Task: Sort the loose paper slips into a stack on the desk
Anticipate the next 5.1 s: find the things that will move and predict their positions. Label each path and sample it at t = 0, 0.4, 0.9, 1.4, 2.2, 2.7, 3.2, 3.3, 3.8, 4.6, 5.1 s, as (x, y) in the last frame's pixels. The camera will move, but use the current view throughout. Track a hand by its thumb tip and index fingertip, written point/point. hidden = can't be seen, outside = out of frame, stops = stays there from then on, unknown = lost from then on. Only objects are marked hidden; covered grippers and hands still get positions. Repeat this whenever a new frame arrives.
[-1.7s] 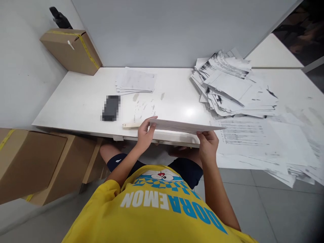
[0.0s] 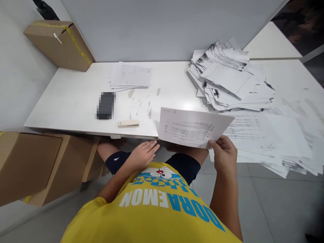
printed paper packet: (193, 128) (166, 135) (168, 131) (163, 132) (162, 132) (167, 82) (132, 74) stops
paper packet with blank cover: (243, 132) (243, 132) (243, 132) (243, 132) (243, 132) (243, 132) (243, 132) (243, 132) (243, 132) (221, 121) (203, 123)
left hand: (154, 154)/(160, 145) (131, 129)/(133, 116) (135, 128)/(137, 119) (134, 128)/(138, 119) (136, 129)/(138, 119) (134, 130)/(135, 119) (134, 131)/(135, 121) (134, 131)/(135, 121) (133, 126)/(131, 117) (133, 124)/(131, 115) (144, 137)/(143, 130)
right hand: (209, 140)/(211, 135) (185, 139)/(186, 130) (187, 137)/(190, 128) (183, 137)/(184, 127) (181, 136)/(180, 127) (184, 97)/(185, 90) (151, 82)/(155, 80) (156, 90)/(158, 88) (169, 132)/(164, 130) (213, 136)/(213, 129) (199, 140)/(193, 132)

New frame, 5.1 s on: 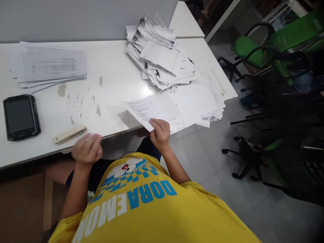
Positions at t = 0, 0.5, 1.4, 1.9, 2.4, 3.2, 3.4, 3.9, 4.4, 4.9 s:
paper packet with blank cover: (152, 111) (134, 119) (120, 116) (109, 127) (96, 130) (112, 123) (124, 120) (124, 121) (119, 121) (119, 126)
blank white sheet: hidden hidden hidden hidden hidden hidden hidden (196, 110) (187, 107) (180, 109)
left hand: (102, 144)/(98, 137) (124, 128)/(121, 124) (120, 124)/(114, 114) (103, 137)/(99, 130) (93, 141)/(84, 131) (111, 134)/(103, 126) (110, 129)/(110, 124) (113, 131)/(107, 122) (113, 130)/(105, 124) (103, 131)/(102, 129)
right hand: (153, 128)/(146, 122) (145, 137)/(138, 132) (173, 130)/(166, 125) (166, 131)/(153, 120) (146, 125)/(141, 123) (164, 131)/(170, 121) (134, 142)/(125, 142) (142, 140)/(136, 140) (193, 126)/(192, 123) (171, 126)/(164, 121)

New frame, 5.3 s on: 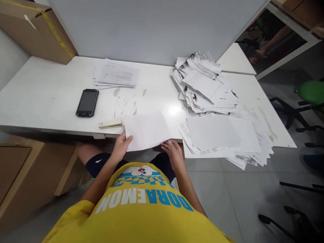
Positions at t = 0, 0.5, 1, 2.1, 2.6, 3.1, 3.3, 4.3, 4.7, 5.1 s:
paper packet with blank cover: (147, 131) (167, 117) (155, 122) (142, 135) (146, 133) (126, 72) (115, 73) stops
left hand: (134, 136)/(133, 132) (140, 116)/(140, 112) (127, 124)/(121, 112) (118, 128)/(121, 119) (117, 131)/(121, 121) (115, 131)/(119, 122) (114, 129)/(118, 120) (115, 128)/(118, 117) stops
right hand: (168, 141)/(168, 141) (182, 125)/(187, 115) (172, 125)/(175, 122) (159, 134)/(161, 131) (164, 134)/(165, 130) (141, 83)/(142, 79) (132, 76)/(138, 69) (190, 74)/(188, 73) (183, 69)/(190, 63) (176, 73)/(178, 74)

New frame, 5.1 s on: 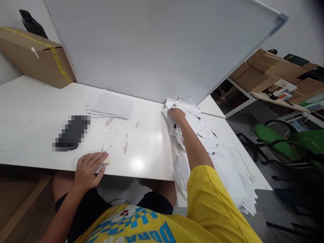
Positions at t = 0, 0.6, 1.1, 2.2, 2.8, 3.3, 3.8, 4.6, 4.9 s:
paper packet with rectangular outline: hidden (173, 118) (175, 127) (177, 127) (170, 131) (141, 165) (143, 166) (152, 182) (158, 166)
printed form sheet: hidden hidden hidden hidden hidden (169, 126) (179, 119) (182, 125) (182, 125)
left hand: (102, 165)/(109, 153) (104, 165)/(109, 153) (104, 165)/(110, 153) (104, 165)/(109, 154) (107, 170)/(112, 161) (125, 181)/(138, 180) (123, 177)/(135, 171) (120, 188)/(128, 184) (127, 171)/(115, 148)
right hand: (169, 111)/(171, 111) (176, 114)/(174, 115) (168, 133)/(169, 136) (163, 136)/(165, 134) (173, 140)/(165, 129) (163, 144)/(162, 139) (193, 123)/(193, 123) (173, 190)/(174, 179) (174, 173)/(178, 165)

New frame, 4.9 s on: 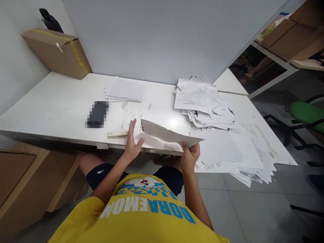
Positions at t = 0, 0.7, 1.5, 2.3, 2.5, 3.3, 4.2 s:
paper packet with rectangular outline: (170, 136) (157, 150) (152, 149) (151, 148) (151, 147) (198, 98) (198, 98)
left hand: (143, 138)/(132, 121) (135, 148)/(130, 136) (125, 146)/(125, 136) (125, 140)/(131, 134) (124, 139)/(130, 133) (128, 139)/(128, 130) (128, 137)/(125, 127)
right hand: (185, 142)/(189, 136) (175, 153)/(181, 142) (168, 149)/(170, 140) (168, 148)/(169, 139) (167, 147)/(168, 137) (222, 100)/(228, 94) (216, 150)/(234, 152)

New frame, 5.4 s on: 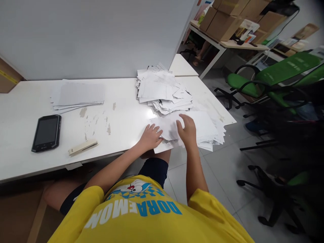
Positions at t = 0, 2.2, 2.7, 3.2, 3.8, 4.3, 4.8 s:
small printed paper slip: hidden (120, 100) (129, 94) (154, 73) (161, 83) stops
white title page sheet: hidden hidden hidden (175, 125) (177, 128) (138, 133) (123, 133)
right hand: (177, 120)/(177, 115) (115, 109)/(119, 101) (139, 98)/(134, 90) (160, 80)/(158, 72) (181, 137)/(180, 124) (173, 135)/(186, 125) (173, 137)/(173, 134)

